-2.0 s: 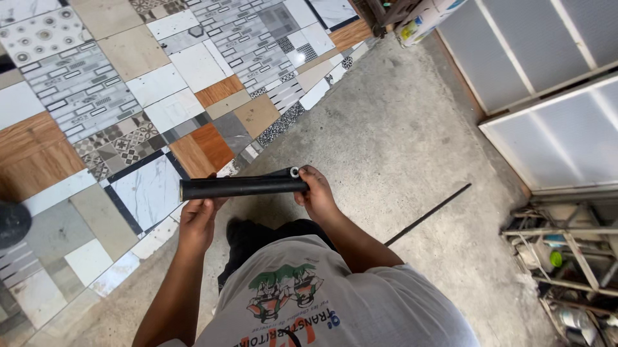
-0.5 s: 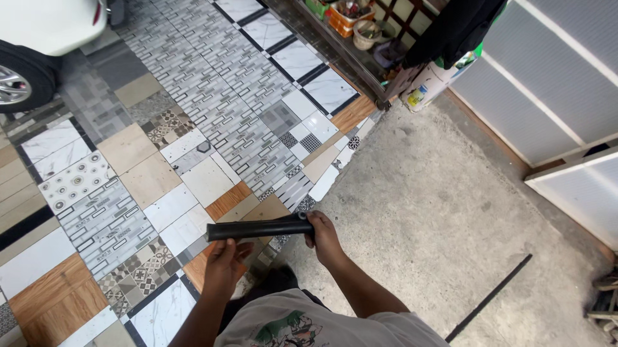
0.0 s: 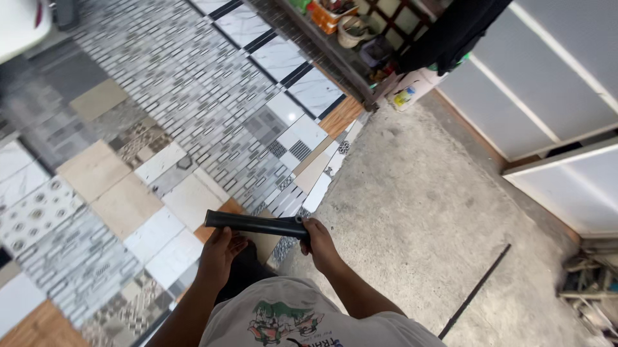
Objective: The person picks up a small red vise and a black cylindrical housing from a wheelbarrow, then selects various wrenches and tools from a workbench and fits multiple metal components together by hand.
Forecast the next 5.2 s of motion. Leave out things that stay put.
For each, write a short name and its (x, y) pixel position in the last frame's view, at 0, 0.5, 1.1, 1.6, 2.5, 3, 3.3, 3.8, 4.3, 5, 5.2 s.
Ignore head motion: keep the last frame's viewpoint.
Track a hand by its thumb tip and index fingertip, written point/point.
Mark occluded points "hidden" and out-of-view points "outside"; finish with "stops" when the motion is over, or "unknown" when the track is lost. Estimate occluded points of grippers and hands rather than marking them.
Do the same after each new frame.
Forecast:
black cylindrical housing: (257, 224) (199, 142) (206, 90) (239, 28) outside outside outside outside outside outside outside
left hand: (226, 228)/(235, 226) (168, 143)/(184, 146) (175, 91)/(186, 93) (215, 34)/(219, 36) outside outside outside outside outside outside outside
right hand: (308, 219)/(301, 226) (252, 140)/(244, 151) (258, 88)/(249, 96) (286, 26)/(280, 35) outside outside outside outside outside outside outside

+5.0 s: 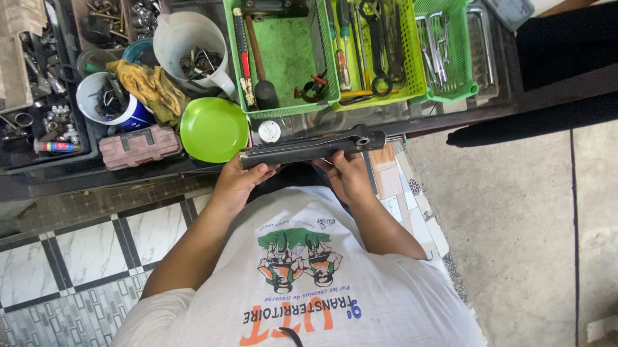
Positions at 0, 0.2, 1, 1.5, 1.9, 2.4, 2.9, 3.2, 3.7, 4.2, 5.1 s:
black cylindrical housing: (312, 148) (322, 130) (331, 16) outside (267, 13) (265, 7) (271, 21) (275, 40) (276, 46) (282, 52) (276, 52)
left hand: (263, 166)/(263, 147) (274, 144)/(272, 128) (285, 101)/(275, 79) (273, 61)/(262, 34) (272, 80)/(259, 58) (273, 87)/(262, 67) (259, 90)/(262, 79) (248, 83)/(252, 79) (256, 95)/(263, 80) stops
right hand: (338, 152)/(328, 139) (351, 132)/(341, 121) (333, 25)/(336, 16) (266, 20)/outside (254, 25)/(252, 7) (254, 18)/outside (285, 38)/(266, 23) (287, 55)/(268, 48) (290, 66)/(274, 66) (288, 75)/(279, 75) (285, 76)/(272, 75)

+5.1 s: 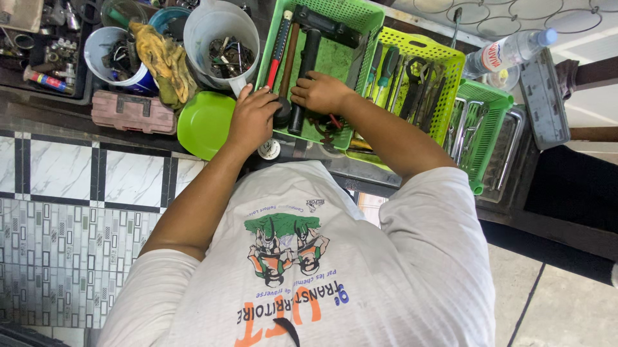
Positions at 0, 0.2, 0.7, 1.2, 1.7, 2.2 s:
left hand: (268, 114)/(279, 106) (268, 114)/(278, 106) (268, 113)/(278, 106) (270, 115)/(279, 107) (270, 115)/(279, 109) (289, 134)/(287, 114)
right hand: (306, 103)/(294, 96) (310, 98)/(298, 91) (312, 106)/(299, 84) (324, 34)/(330, 11) (339, 29)/(337, 24) (314, 97)/(299, 73)

